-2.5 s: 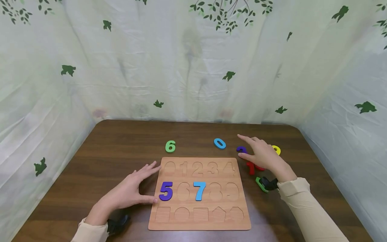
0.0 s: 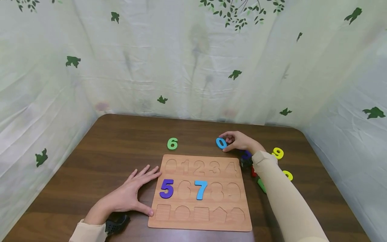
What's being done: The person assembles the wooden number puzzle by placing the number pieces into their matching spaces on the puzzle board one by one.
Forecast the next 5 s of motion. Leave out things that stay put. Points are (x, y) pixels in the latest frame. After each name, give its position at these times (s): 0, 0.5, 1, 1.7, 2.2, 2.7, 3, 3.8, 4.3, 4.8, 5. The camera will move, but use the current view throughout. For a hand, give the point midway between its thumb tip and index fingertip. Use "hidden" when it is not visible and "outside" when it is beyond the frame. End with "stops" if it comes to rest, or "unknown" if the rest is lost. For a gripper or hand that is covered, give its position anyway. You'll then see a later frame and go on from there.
light blue number 0 piece: (221, 143) (221, 143) (214, 144) (200, 147) (189, 153) (178, 161) (173, 164) (170, 166) stops
right hand: (215, 144) (215, 144) (208, 145) (194, 149) (184, 155) (172, 162) (167, 166) stops

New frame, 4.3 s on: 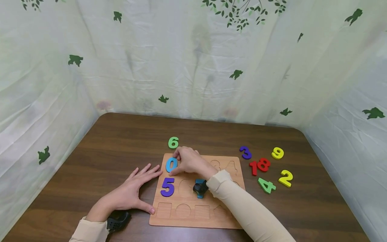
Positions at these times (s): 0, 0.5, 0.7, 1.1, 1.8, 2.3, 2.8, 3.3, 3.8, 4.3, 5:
right hand: (166, 166) (166, 165) (168, 164) (179, 160) (215, 155) (241, 159) (246, 164) (246, 165) (245, 165) stops

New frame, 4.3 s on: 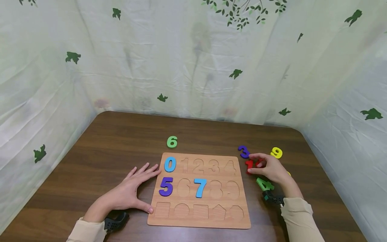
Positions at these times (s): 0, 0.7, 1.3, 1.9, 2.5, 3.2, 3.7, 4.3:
red number 1 piece: (250, 166) (249, 167) (249, 166) (244, 160) (222, 158) (204, 160) (192, 162) (187, 165)
right hand: (242, 164) (242, 167) (242, 166) (237, 159) (216, 158) (198, 160) (185, 163) (180, 165)

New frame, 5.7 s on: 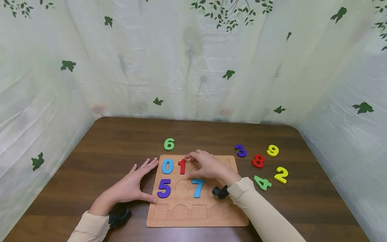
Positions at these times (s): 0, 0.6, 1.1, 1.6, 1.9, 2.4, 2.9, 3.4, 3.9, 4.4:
right hand: (180, 167) (203, 158) (223, 150) (235, 150) (245, 151) (264, 161) (275, 173) stops

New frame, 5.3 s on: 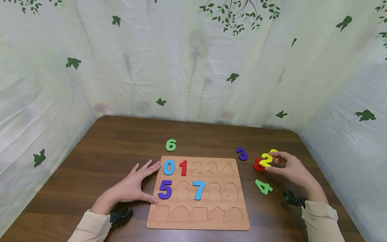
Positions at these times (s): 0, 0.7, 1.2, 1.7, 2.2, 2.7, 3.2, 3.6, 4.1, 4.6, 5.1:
yellow number 2 piece: (266, 160) (246, 153) (231, 153) (218, 155) (207, 159) (199, 166) (198, 167) stops
right hand: (261, 162) (241, 155) (226, 155) (213, 157) (202, 160) (195, 167) (192, 168) (192, 169) (192, 168) (202, 161) (225, 153)

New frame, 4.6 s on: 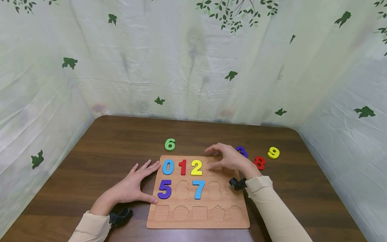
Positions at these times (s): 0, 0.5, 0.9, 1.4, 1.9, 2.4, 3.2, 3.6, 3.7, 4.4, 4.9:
purple number 3 piece: (242, 151) (242, 151) (242, 151) (242, 151) (242, 152) (242, 152) (241, 152) (240, 153) (239, 154) (227, 160) (218, 164)
right hand: (201, 160) (224, 151) (233, 152) (235, 152) (235, 152) (235, 152) (234, 152) (233, 153) (232, 154) (220, 160) (211, 165)

